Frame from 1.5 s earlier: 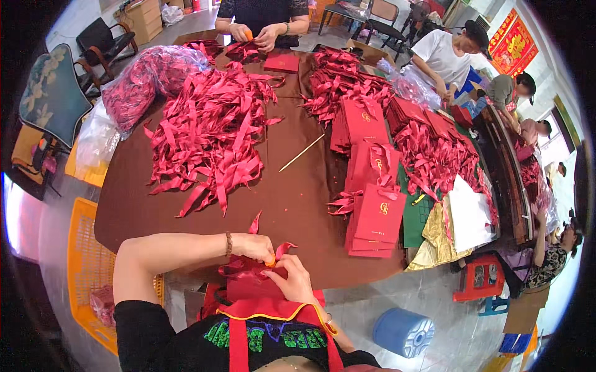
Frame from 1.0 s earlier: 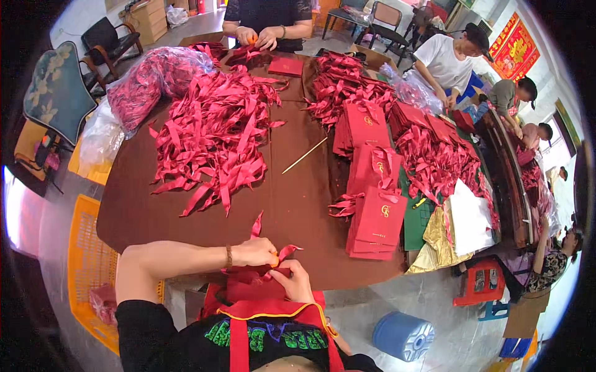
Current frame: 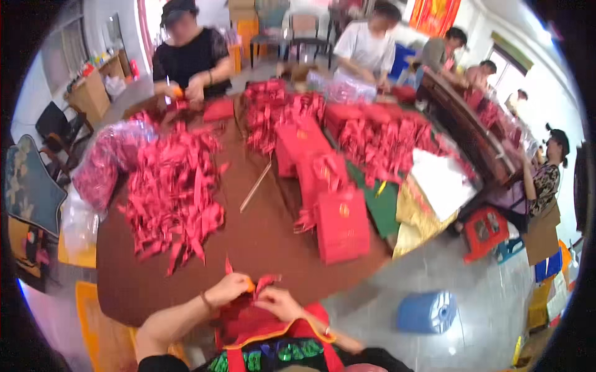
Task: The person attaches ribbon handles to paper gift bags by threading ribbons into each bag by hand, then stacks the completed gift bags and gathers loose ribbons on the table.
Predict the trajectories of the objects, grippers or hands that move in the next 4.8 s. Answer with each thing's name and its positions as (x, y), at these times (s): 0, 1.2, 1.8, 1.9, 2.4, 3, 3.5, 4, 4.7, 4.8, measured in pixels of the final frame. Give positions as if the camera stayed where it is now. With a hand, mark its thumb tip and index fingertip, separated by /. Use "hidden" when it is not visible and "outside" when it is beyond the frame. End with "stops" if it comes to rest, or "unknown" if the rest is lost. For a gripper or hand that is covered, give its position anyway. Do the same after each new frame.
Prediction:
red gift bag with ribbon handles: (250, 316) (258, 313) (251, 302) (255, 289) (267, 266) (345, 219) (344, 226) (337, 204) stops
left hand: (249, 285)/(250, 288) (268, 278)/(267, 280) (209, 226)/(214, 217) (197, 234)/(203, 224) (243, 278)/(242, 255) (352, 240)/(351, 211) (334, 246)/(313, 232) (317, 201)/(308, 201) (298, 214)/(296, 207) (274, 224)/(274, 218)
right hand: (257, 304)/(258, 300) (279, 297)/(279, 290) (277, 285)/(277, 269) (281, 274)/(283, 257) (293, 251)/(300, 246) (380, 225)/(376, 218) (361, 231)/(366, 221) (351, 207)/(359, 196) (364, 204)/(370, 196) (370, 200)/(377, 190)

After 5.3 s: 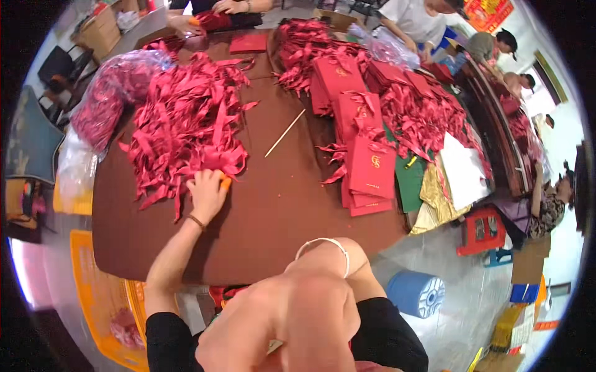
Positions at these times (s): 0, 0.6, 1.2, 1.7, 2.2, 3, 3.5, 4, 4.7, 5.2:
pile of loose red ribbons: (189, 128) (196, 120) (196, 120) (185, 124) (193, 125) (198, 131) (202, 128) (190, 133) (213, 122) (221, 117)
left hand: (228, 182)/(221, 175) (227, 173)/(224, 161) (246, 189)/(251, 183) (129, 137)/(121, 141) (159, 104)/(154, 97) (171, 115)/(173, 101) (151, 54)/(151, 42) (174, 106)/(176, 107) (165, 111)/(164, 103) (177, 141)/(172, 131)
right hand: (350, 370)/outside (447, 238)/(398, 366) (230, 262)/(214, 263) (254, 161)/(252, 152) (240, 99)/(242, 99) (261, 121)/(258, 121) (287, 127)/(283, 125) (283, 123)/(293, 115) (260, 146)/(272, 122) (280, 189)/(283, 176)

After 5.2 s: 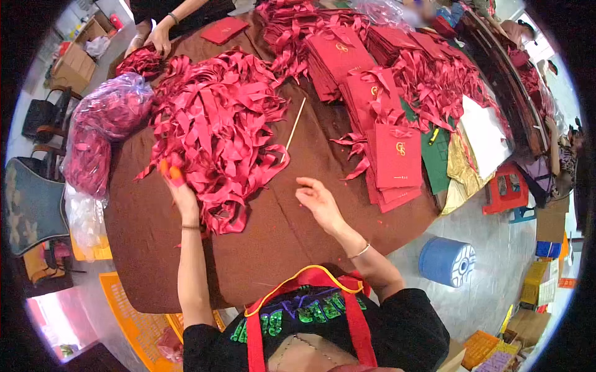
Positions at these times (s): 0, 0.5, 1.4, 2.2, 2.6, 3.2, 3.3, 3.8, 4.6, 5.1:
pile of loose red ribbons: (216, 130) (206, 142) (202, 140) stops
stack of flat red gift bags: hidden hidden hidden hidden hidden hidden hidden (46, 92) (46, 92) (126, 197)
left hand: (176, 170)/(168, 158) (208, 217)/(185, 195) (217, 205)/(191, 181) (259, 219)/(256, 206) (260, 224)/(259, 212) (257, 227)/(256, 218) (255, 229)/(255, 219) (260, 226)/(259, 217) (226, 229)/(221, 219) (154, 202)/(132, 201)
right hand: (299, 196)/(299, 180) (285, 202)/(283, 187) (309, 148)/(301, 142) unknown

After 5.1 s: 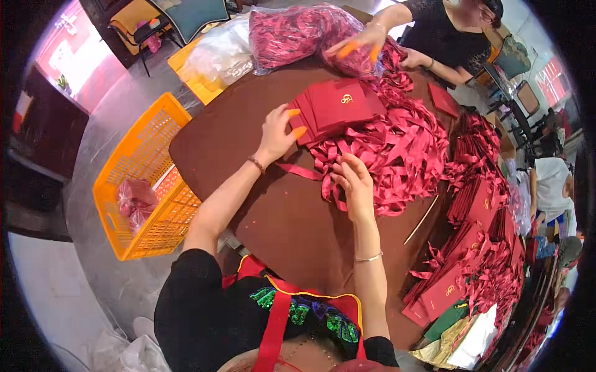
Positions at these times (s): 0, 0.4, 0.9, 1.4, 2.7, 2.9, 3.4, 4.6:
stack of flat red gift bags: (335, 110) (329, 109) (333, 107) (321, 91) (296, 171) (323, 184) (329, 192) (342, 214)
left hand: (303, 127)/(290, 104) (331, 98)/(311, 84) (340, 100)/(343, 95) (300, 101)/(307, 72) (291, 178)/(292, 129) (302, 201)/(304, 146) (304, 212)/(296, 159) (307, 219)/(314, 179)
right hand: (347, 165)/(346, 155) (362, 123)/(366, 117) (349, 112)/(357, 116) (311, 122)/(356, 117) (335, 179)/(336, 171) (361, 187)/(349, 177) (369, 195)/(358, 184) (379, 218)/(384, 206)

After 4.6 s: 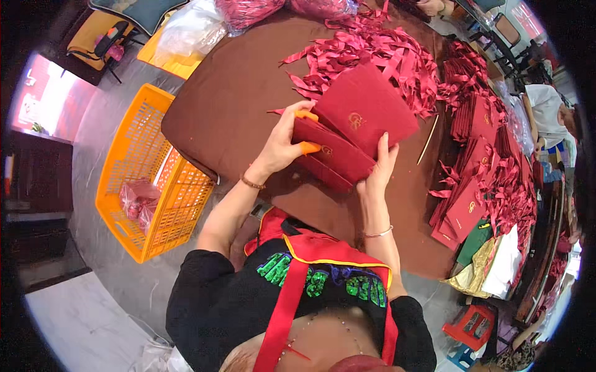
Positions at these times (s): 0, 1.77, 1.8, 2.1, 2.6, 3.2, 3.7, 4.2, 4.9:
stack of flat red gift bags: (354, 128) (265, 90) (264, 90) (258, 104) stops
flat red gift bag with gold logo: hidden (269, 80) (268, 79) (273, 88) (341, 105) (381, 184) (370, 205) (375, 207) (375, 207)
single red ribbon: hidden hidden hidden hidden hidden hidden (363, 129) (395, 146) (359, 169)
left hand: (317, 151)/(315, 110) (255, 76)/(236, 61) (257, 77)/(237, 59) (261, 80)/(242, 64) (315, 109)/(317, 68) (368, 171)/(373, 141) (366, 139)/(368, 127) (400, 159)/(410, 143) (362, 164)/(366, 154)
right hand: (389, 135)/(390, 126) (279, 128)/(291, 114) (279, 127)/(292, 114) (281, 124)/(296, 112) (357, 113)/(342, 110) (414, 185)/(407, 171) (387, 206)/(400, 192) (389, 169)/(375, 160) (366, 171)/(354, 171)

